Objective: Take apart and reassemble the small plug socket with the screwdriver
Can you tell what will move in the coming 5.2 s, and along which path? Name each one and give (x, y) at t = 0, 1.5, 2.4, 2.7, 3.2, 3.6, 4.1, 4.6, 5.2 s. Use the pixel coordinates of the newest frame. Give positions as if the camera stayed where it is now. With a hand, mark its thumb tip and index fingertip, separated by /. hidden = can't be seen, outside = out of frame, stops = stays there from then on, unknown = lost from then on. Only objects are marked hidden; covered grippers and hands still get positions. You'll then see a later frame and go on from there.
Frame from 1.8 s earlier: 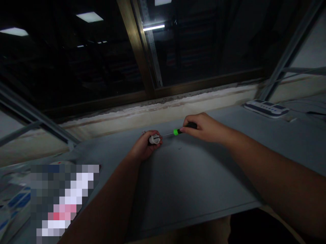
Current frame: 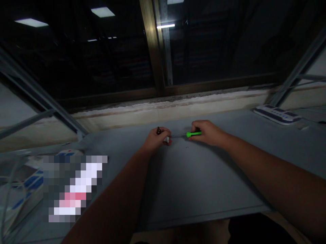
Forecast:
left hand: (172, 133)/(169, 133) (169, 128)/(169, 130) (168, 127)/(169, 129) (168, 127)/(169, 129) (168, 128)/(168, 130) (168, 128)/(169, 131) (171, 132)/(169, 134) (165, 129)/(166, 132) (167, 134)/(166, 138)
right hand: (187, 142)/(193, 136) (191, 136)/(193, 130) (190, 128)/(193, 132) (190, 131)/(194, 133) (188, 129)/(190, 130) (187, 139)/(190, 136) (188, 140)/(190, 141) (192, 136)/(190, 133) (192, 138)/(189, 136)

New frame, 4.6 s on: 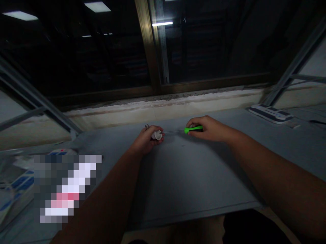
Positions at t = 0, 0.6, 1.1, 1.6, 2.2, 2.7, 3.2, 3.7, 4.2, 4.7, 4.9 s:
green and black screwdriver: (187, 130) (185, 133) (185, 134) (185, 134) (183, 137) (182, 137) (181, 138) (180, 137) (180, 136) stops
small black and white plug socket: (156, 135) (157, 140) (157, 140) (160, 138) (160, 135) (157, 133) (154, 131) (151, 129) stops
right hand: (188, 135)/(186, 132) (188, 137)/(184, 135) (189, 138)/(184, 136) (190, 137)/(185, 135) (183, 141)/(184, 140) (181, 141)/(186, 141) (180, 139)/(185, 141) (180, 137)/(184, 143) (180, 138)/(184, 141) (181, 136)/(185, 140) (182, 140)/(187, 135)

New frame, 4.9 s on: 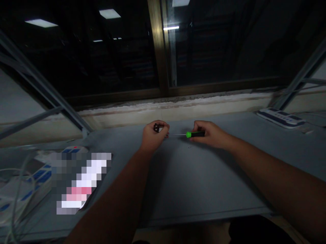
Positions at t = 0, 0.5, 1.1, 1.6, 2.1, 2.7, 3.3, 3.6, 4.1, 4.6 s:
green and black screwdriver: (189, 135) (189, 137) (188, 136) (188, 137) (188, 136) (191, 136) (193, 140) (191, 143) (204, 122) (193, 134)
small black and white plug socket: (159, 129) (160, 129) (159, 129) (159, 130) (159, 129) (162, 130) (161, 126) (158, 121) (178, 139) (182, 143)
left hand: (169, 126)/(167, 127) (169, 127)/(168, 128) (169, 127)/(167, 128) (170, 127)/(167, 128) (169, 127)/(167, 128) (168, 124)/(166, 126) (157, 126)/(156, 120) (162, 121)/(155, 118) (184, 145)/(181, 135) (190, 152)/(187, 141)
right hand: (189, 141)/(194, 136) (189, 145)/(196, 140) (188, 137)/(193, 139) (188, 141)/(193, 142) (188, 141)/(193, 139) (190, 142)/(194, 139) (192, 148)/(188, 144) (191, 148)/(191, 150) (194, 132)/(194, 133) (189, 141)/(188, 141)

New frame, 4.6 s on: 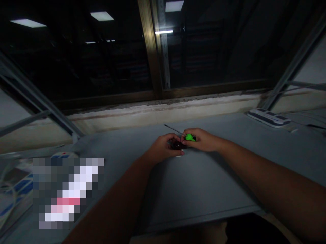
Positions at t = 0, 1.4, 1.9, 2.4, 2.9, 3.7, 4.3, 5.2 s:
green and black screwdriver: (187, 136) (194, 123) (206, 112) (201, 120) (200, 123) (194, 127) (198, 130) (194, 126)
small black and white plug socket: (176, 146) (178, 146) (179, 147) (180, 148) (182, 149) stops
left hand: (184, 154)/(181, 143) (184, 152)/(183, 145) (184, 153)/(183, 143) (186, 154)/(188, 147) (187, 155)/(190, 148) stops
right hand: (183, 143)/(183, 143) (190, 133)/(188, 128) (215, 100)/(220, 90) (204, 109)/(214, 96) (198, 116)/(209, 97) (190, 116)/(202, 103) (202, 110)/(203, 110) (191, 113)/(195, 100)

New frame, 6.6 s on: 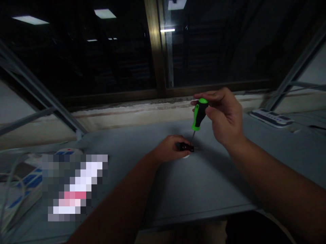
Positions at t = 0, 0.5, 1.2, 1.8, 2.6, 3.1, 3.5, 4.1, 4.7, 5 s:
green and black screwdriver: (197, 125) (195, 124) (197, 120) (221, 88) (235, 161) (234, 156) (234, 160) (230, 167) (238, 172) (235, 173)
small black and white plug socket: (185, 148) (185, 148) (184, 147) (189, 133) (202, 190) (204, 191) (204, 189) (205, 194) stops
left hand: (191, 155)/(193, 147) (191, 154)/(194, 147) (190, 153)/(193, 146) (197, 141)/(200, 131) (211, 195)/(214, 187) (210, 195)/(214, 186) (211, 196)/(213, 186) (214, 199)/(215, 190) (213, 202)/(212, 191) (212, 202)/(212, 191)
right hand: (200, 109)/(204, 103) (196, 111)/(203, 101) (202, 107)/(205, 91) (252, 47)/(260, 20) (244, 162)/(274, 129) (242, 152)/(264, 132) (252, 161)/(268, 140) (239, 167)/(251, 137) (239, 168)/(266, 145) (252, 173)/(264, 147)

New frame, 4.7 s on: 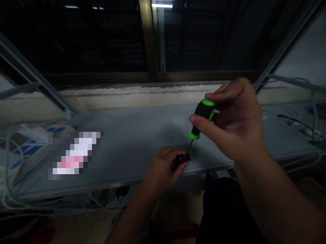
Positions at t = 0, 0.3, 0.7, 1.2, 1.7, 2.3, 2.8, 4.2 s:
green and black screwdriver: (197, 131) (195, 131) (196, 131) (225, 122) (208, 135) (205, 133) (205, 133) (202, 126)
small black and white plug socket: (181, 160) (181, 160) (181, 161) (177, 155) (175, 147) (173, 145) (171, 144) (186, 139)
left hand: (186, 164)/(187, 156) (186, 164)/(186, 156) (186, 164)/(187, 157) (180, 158)/(181, 149) (177, 152)/(177, 147) (179, 149)/(174, 146) (178, 149)/(171, 145) (187, 145)/(186, 136)
right hand: (192, 122)/(207, 105) (197, 122)/(206, 106) (195, 125)/(207, 105) (239, 122)/(263, 119) (214, 140)/(214, 137) (210, 141)/(208, 137) (209, 141)/(207, 138) (189, 139)/(188, 137)

